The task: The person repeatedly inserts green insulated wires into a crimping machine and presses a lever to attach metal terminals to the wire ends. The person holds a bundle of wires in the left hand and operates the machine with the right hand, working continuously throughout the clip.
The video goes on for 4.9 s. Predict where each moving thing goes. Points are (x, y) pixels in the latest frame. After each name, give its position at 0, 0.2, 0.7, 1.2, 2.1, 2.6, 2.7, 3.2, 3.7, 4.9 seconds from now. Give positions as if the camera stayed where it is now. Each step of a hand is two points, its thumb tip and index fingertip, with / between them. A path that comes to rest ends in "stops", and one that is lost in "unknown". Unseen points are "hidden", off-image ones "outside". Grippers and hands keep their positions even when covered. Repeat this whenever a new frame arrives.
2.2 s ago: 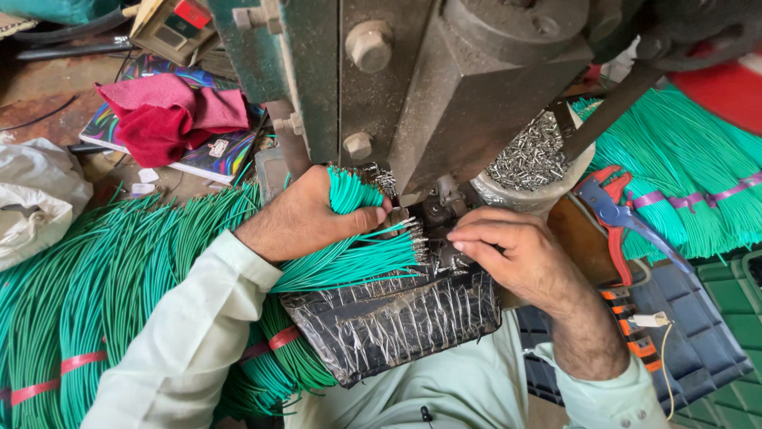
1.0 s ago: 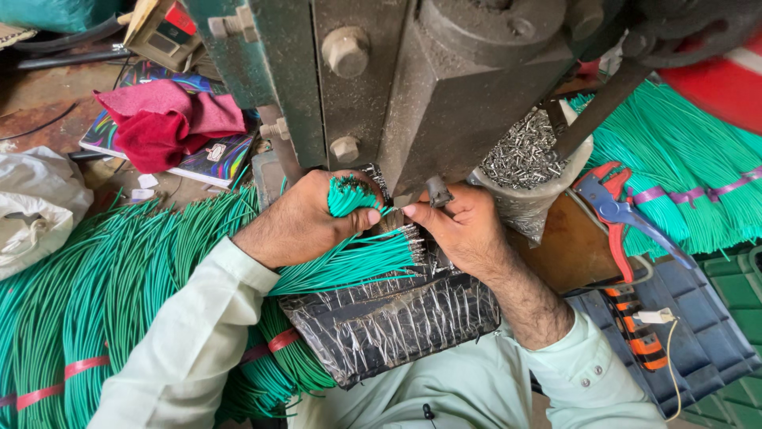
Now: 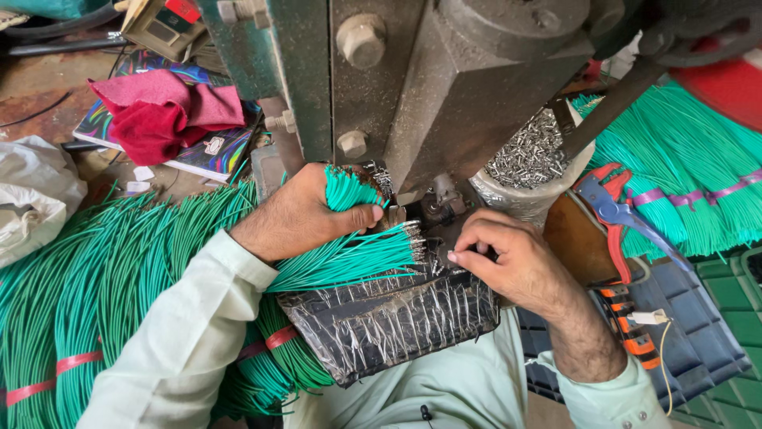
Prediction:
right hand: (454, 257)/(460, 248) (449, 221)/(440, 211) (413, 210)/(420, 213) (419, 223)/(414, 214) (420, 210)/(419, 205) (414, 211)/(413, 207) (418, 220)/(413, 211) (443, 227)/(437, 224) (415, 209)/(418, 211) (423, 209)/(422, 205)

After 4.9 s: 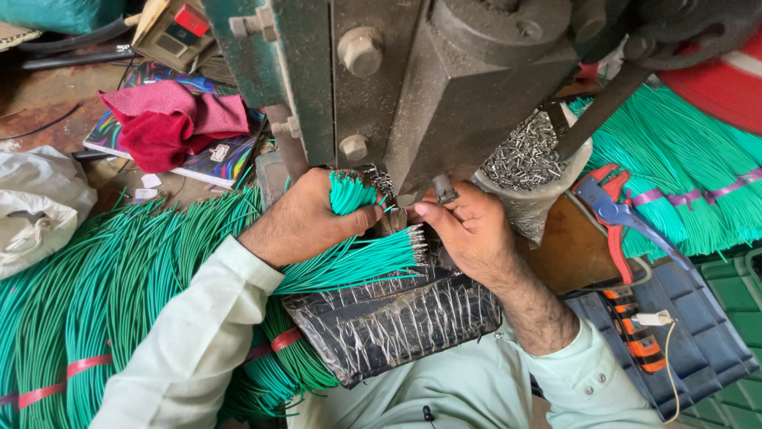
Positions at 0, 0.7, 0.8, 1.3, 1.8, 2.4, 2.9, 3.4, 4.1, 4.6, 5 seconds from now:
handful of small metal terminals: hidden hidden hidden hidden hidden hidden (535, 137) (447, 249) (446, 260) stops
right hand: (423, 209)/(421, 205) (416, 224)/(412, 218) (439, 243)/(433, 235) (442, 219)/(434, 215) (415, 211)/(417, 210) (506, 164)/(503, 151) (537, 136)/(540, 129) (456, 265)/(446, 255) (431, 210)/(426, 206) (414, 209)/(419, 212) (439, 233)/(430, 220)

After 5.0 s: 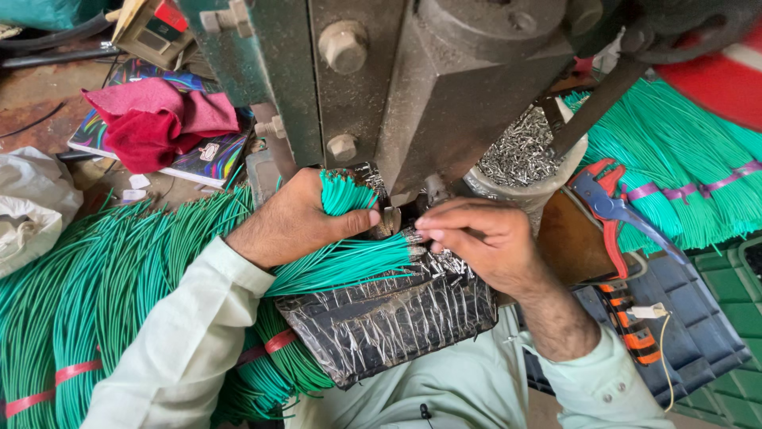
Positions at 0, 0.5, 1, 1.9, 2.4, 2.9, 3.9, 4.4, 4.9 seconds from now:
right hand: (436, 234)/(427, 222) (469, 232)/(469, 224) (419, 210)/(417, 207) (456, 256)/(447, 248) (439, 214)/(432, 207) (413, 208)/(416, 207) (425, 225)/(419, 216) (451, 231)/(450, 222) (412, 212)/(416, 213)

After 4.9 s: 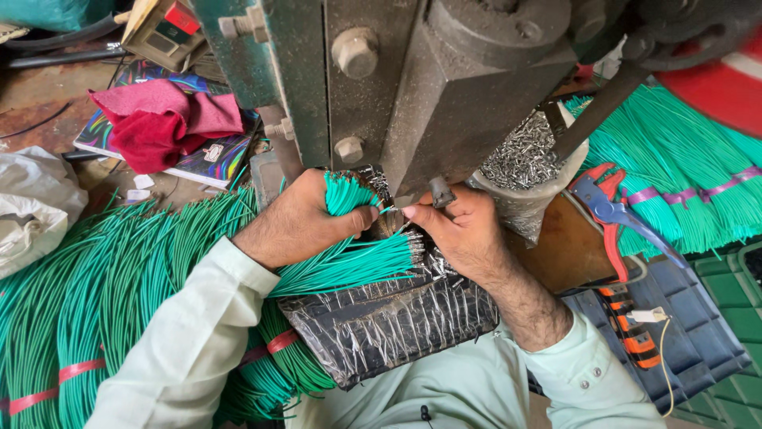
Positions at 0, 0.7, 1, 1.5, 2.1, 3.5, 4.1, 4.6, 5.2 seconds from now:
left hand: (371, 219)/(375, 214) (380, 226)/(377, 218) (377, 223)/(378, 211) (374, 216)/(378, 211) (384, 234)/(377, 217) (374, 216)/(378, 211) stops
right hand: (413, 212)/(416, 213) (443, 246)/(443, 237) (443, 213)/(439, 211) (411, 210)/(417, 212) (447, 233)/(441, 222) (410, 210)/(417, 212) (450, 273)/(442, 265) (425, 213)/(422, 207) (415, 211)/(416, 211)

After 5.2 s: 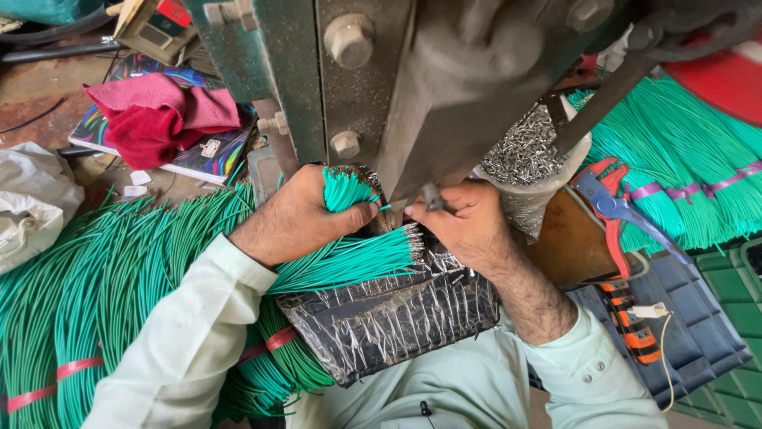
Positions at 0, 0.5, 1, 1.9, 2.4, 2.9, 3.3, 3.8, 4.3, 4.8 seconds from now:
right hand: (414, 209)/(415, 209) (441, 260)/(442, 249) (420, 207)/(418, 205) (453, 255)/(448, 244) (458, 211)/(449, 206) (411, 208)/(415, 211) (407, 211)/(408, 212) (453, 252)/(452, 244) (428, 210)/(424, 206) (410, 210)/(419, 217)

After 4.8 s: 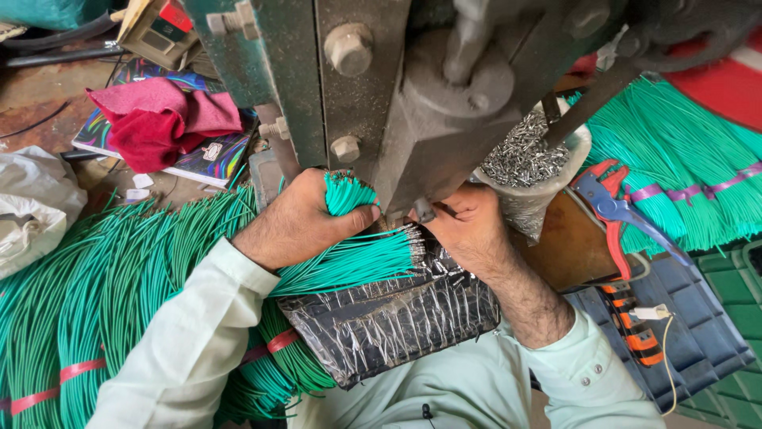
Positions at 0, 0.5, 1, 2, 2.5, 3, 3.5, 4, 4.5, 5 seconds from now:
left hand: (374, 217)/(367, 218) (381, 223)/(378, 215) (375, 217)/(374, 217) (380, 226)/(374, 219) (371, 216)/(378, 207) (374, 216)/(364, 218) (378, 218)/(379, 213) (377, 223)/(375, 219) (377, 219)/(371, 219) (374, 218)/(367, 217)
right hand: (413, 210)/(421, 218) (453, 251)/(448, 239) (428, 214)/(423, 208) (450, 256)/(439, 247) (423, 210)/(419, 207) (415, 207)/(417, 209) (436, 270)/(435, 254) (441, 216)/(432, 210) (413, 209)/(419, 213) (413, 216)/(412, 213)

